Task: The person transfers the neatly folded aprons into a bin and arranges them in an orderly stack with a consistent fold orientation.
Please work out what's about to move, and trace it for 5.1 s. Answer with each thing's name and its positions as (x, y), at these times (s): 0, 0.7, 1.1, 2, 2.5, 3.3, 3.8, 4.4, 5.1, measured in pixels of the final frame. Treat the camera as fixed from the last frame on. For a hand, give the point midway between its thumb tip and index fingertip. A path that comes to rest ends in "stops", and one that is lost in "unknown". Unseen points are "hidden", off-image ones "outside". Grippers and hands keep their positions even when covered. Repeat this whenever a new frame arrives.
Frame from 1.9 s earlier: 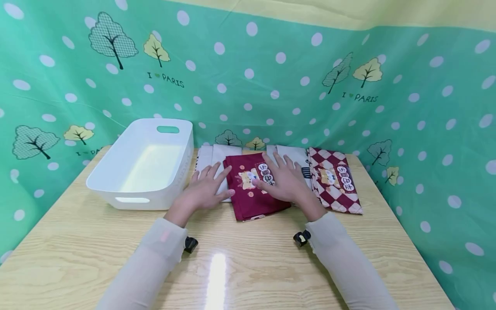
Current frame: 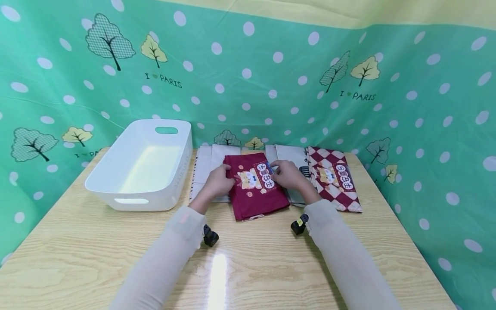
folded maroon apron with cartoon dog: (254, 185) (255, 183) (253, 182) (248, 169) (243, 156) (228, 141) (211, 142) (189, 139) (170, 141)
left hand: (227, 172) (230, 172) (231, 170) (221, 158) (216, 143) (199, 129) (183, 129) (161, 126) (144, 127)
right hand: (268, 171) (270, 171) (268, 174) (269, 159) (266, 148) (253, 132) (236, 130) (214, 128) (195, 132)

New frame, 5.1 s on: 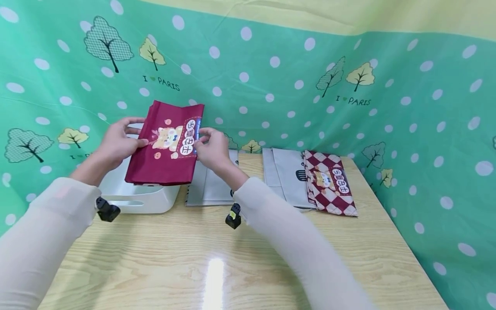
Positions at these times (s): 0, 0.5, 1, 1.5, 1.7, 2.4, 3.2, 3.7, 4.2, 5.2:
folded maroon apron with cartoon dog: (167, 143) (156, 144) (146, 146) (143, 148) (142, 151) (147, 173) stops
left hand: (141, 128) (128, 130) (119, 131) (118, 134) (116, 134) (112, 137) (136, 138) (158, 138) (186, 146) (210, 184)
right hand: (193, 134) (179, 137) (171, 139) (169, 143) (170, 144) (174, 142) (205, 137) (216, 138) (220, 143) (218, 178)

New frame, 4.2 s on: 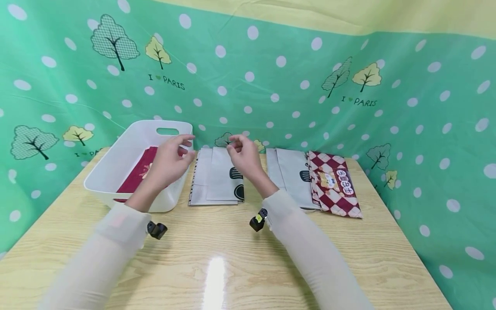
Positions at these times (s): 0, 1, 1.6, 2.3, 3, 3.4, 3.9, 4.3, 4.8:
folded gray apron with utensil print: (216, 177) (217, 172) (219, 174) (229, 177) (231, 177) (232, 177) (231, 176) (233, 175) (236, 167)
left hand: (191, 145) (214, 183) (218, 187) (223, 184) (206, 173) (202, 177) (203, 175) (205, 173) (208, 165)
right hand: (225, 142) (222, 178) (225, 185) (236, 180) (247, 170) (248, 173) (245, 173) (247, 171) (252, 163)

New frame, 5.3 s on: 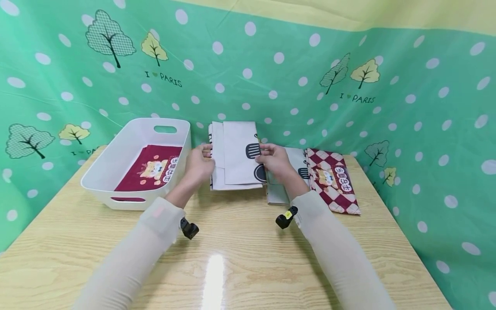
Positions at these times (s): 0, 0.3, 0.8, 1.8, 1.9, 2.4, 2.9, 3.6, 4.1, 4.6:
folded gray apron with utensil print: (236, 156) (236, 151) (230, 146) (205, 142) (203, 142) (193, 142) (179, 142) (161, 141) (152, 143) (159, 163)
left hand: (208, 152) (206, 148) (199, 142) (176, 139) (174, 139) (162, 138) (146, 138) (127, 137) (118, 138) (115, 136)
right hand: (254, 152) (254, 147) (249, 142) (229, 138) (226, 138) (215, 137) (199, 139) (180, 140) (172, 143) (174, 146)

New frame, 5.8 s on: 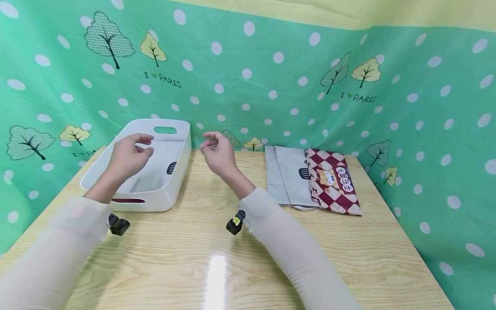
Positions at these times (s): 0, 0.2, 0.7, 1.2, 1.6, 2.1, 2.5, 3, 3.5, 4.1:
left hand: (147, 142) (158, 142) (186, 145) (209, 152) (230, 157) (246, 162) (264, 167) (287, 173) (301, 175) (314, 179)
right hand: (197, 140) (204, 139) (230, 139) (256, 148) (278, 152) (302, 157) (324, 159) (338, 167) (344, 174) (350, 180)

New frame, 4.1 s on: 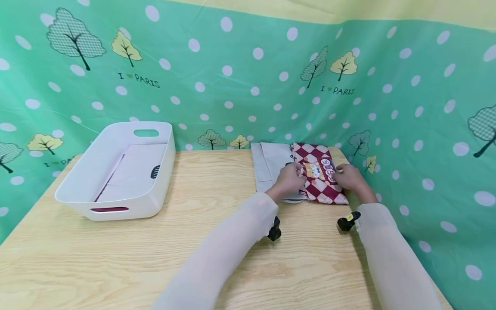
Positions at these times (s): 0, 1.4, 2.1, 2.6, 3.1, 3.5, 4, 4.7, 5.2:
folded red checkered apron: (318, 173) (320, 167) (310, 160) (296, 159) (277, 161) (263, 163) (245, 170) (222, 166) (210, 146)
left hand: (300, 173) (298, 170) (287, 163) (271, 161) (252, 164) (237, 168) (219, 177) (192, 175) (176, 157)
right hand: (334, 172) (334, 165) (326, 159) (311, 156) (293, 158) (279, 160) (261, 167) (238, 163) (228, 144)

